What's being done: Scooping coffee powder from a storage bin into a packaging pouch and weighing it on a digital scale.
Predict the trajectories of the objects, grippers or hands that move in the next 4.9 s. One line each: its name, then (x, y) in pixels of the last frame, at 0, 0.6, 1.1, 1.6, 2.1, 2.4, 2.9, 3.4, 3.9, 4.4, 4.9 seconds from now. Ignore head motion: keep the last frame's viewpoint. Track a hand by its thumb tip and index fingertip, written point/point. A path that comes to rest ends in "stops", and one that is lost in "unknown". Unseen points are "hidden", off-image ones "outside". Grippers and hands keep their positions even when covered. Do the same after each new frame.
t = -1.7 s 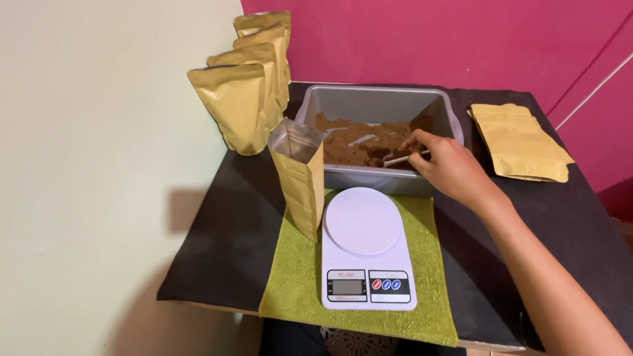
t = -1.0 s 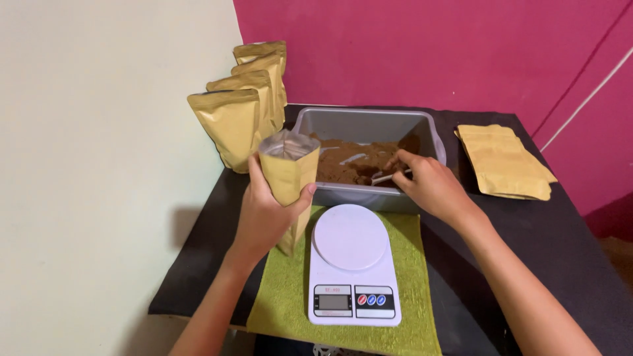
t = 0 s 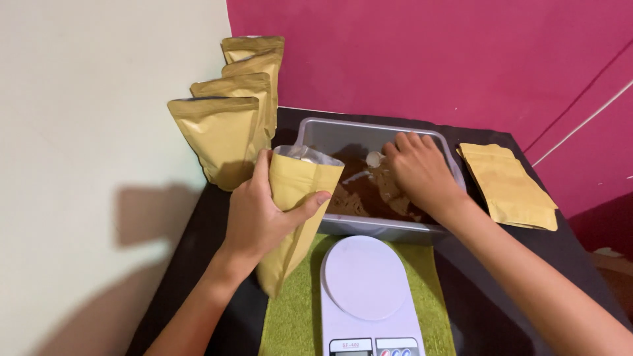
white plastic spoon: (379, 158) (359, 159) (334, 148) (337, 146) (336, 143) (339, 153) (345, 173) (347, 173) (368, 156) (371, 157) (364, 173)
left hand: (322, 195)/(278, 156) (311, 190)/(273, 158) (315, 192)/(277, 159) (314, 190)/(277, 159) (320, 198)/(281, 161) (318, 196)/(280, 161) (317, 200)/(280, 162) (320, 205)/(278, 158) (320, 209)/(279, 161) (325, 206)/(285, 162) (331, 208)/(288, 164)
right hand: (394, 161)/(395, 158) (373, 158)/(376, 157) (347, 138)/(349, 141) (351, 141)/(348, 144) (354, 150)/(351, 149) (353, 156)/(348, 155) (357, 177)/(349, 166) (359, 172)/(351, 168) (379, 163)/(365, 136) (389, 153)/(384, 150) (373, 171)/(364, 167)

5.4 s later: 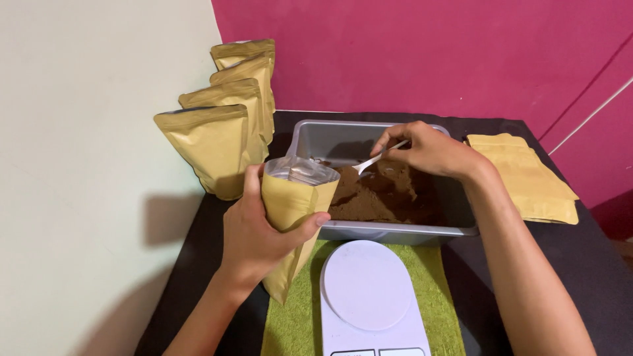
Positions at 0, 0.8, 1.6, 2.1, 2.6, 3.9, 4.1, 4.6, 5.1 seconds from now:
open kraft paper pouch: (296, 222) (299, 226) (300, 225) (306, 227) (313, 233) stops
white plastic spoon: (369, 162) (370, 173) (367, 162) (375, 152) (381, 144) (370, 189) (371, 178) (374, 153) (376, 154)
left hand: (325, 223)/(274, 170) (339, 225)/(281, 178) (337, 224)/(283, 179) (349, 236)/(291, 177) (355, 236)/(299, 182) (349, 229)/(293, 182) stops
right hand: (384, 157)/(372, 154) (381, 165)/(367, 152) (386, 154)/(373, 152) (397, 141)/(382, 129) (407, 134)/(392, 127) (382, 177)/(374, 185) (378, 170)/(371, 169) (391, 144)/(379, 146) (396, 142)/(382, 144)

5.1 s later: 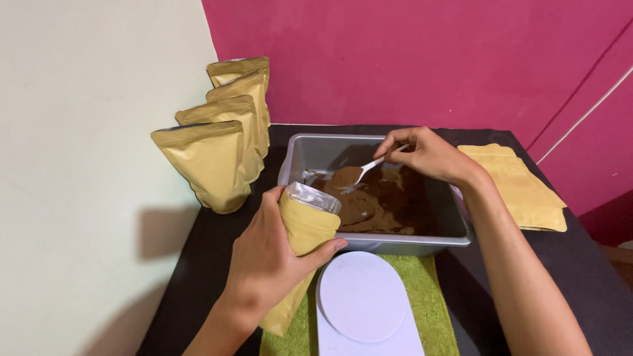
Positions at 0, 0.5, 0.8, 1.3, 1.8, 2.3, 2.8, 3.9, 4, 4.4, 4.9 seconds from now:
white plastic spoon: (369, 166) (370, 161) (370, 165) (370, 162) (370, 160) (349, 175) (382, 150) (373, 164) (373, 163) (372, 159) (370, 157)
right hand: (388, 155)/(375, 157) (390, 153)/(379, 158) (387, 153)/(377, 157) (388, 153)/(377, 156) (390, 149)/(379, 147) (377, 163)/(360, 163) (414, 142)/(399, 145) (396, 151)/(382, 154) (398, 151)/(382, 150) (395, 148)/(383, 149) (396, 145)/(382, 148)

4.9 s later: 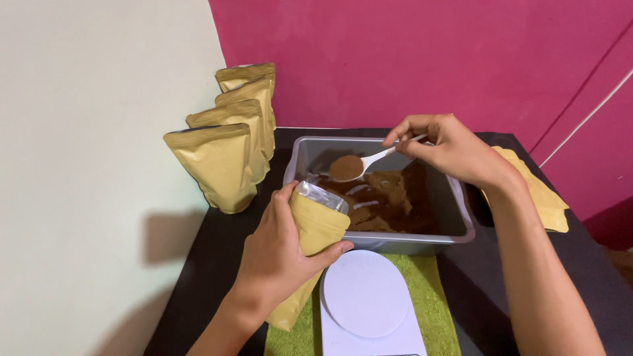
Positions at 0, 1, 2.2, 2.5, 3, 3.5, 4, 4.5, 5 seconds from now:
open kraft paper pouch: (313, 244) (300, 238) (380, 262) stops
white plastic spoon: (372, 158) (410, 202) (435, 199) (438, 204) (436, 208) (440, 199) (441, 214) (440, 200) (437, 210)
left hand: (348, 250)/(297, 188) (327, 240)/(296, 178) (294, 223)/(287, 204) (292, 231)/(286, 218) outside (295, 220)/(294, 216) (296, 227)/(288, 198) (307, 236)/(306, 215) (307, 241)/(298, 203)
right hand: (396, 146)/(383, 149) (443, 197)/(431, 197) (468, 214)/(460, 208) (467, 213)/(460, 208) (472, 216)/(462, 212) (474, 211)/(468, 207) (473, 210)/(464, 212) (479, 210)/(463, 201) (480, 213)/(465, 205)

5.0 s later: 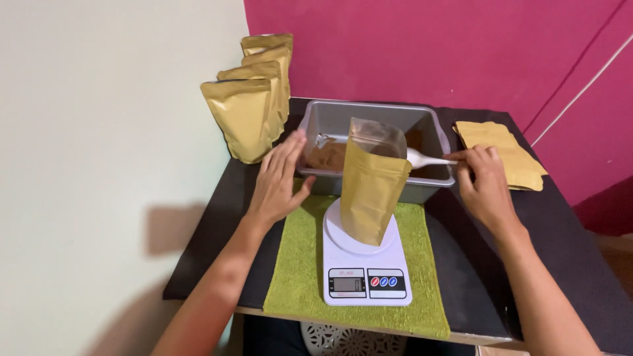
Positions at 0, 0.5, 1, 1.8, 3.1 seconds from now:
white plastic spoon: (428, 160) (426, 164) (432, 145) (432, 148) (431, 152)
left hand: (315, 176)/(310, 143) (317, 174)/(312, 142) (312, 172)/(312, 154) (315, 175)/(310, 148) (322, 175)/(315, 164)

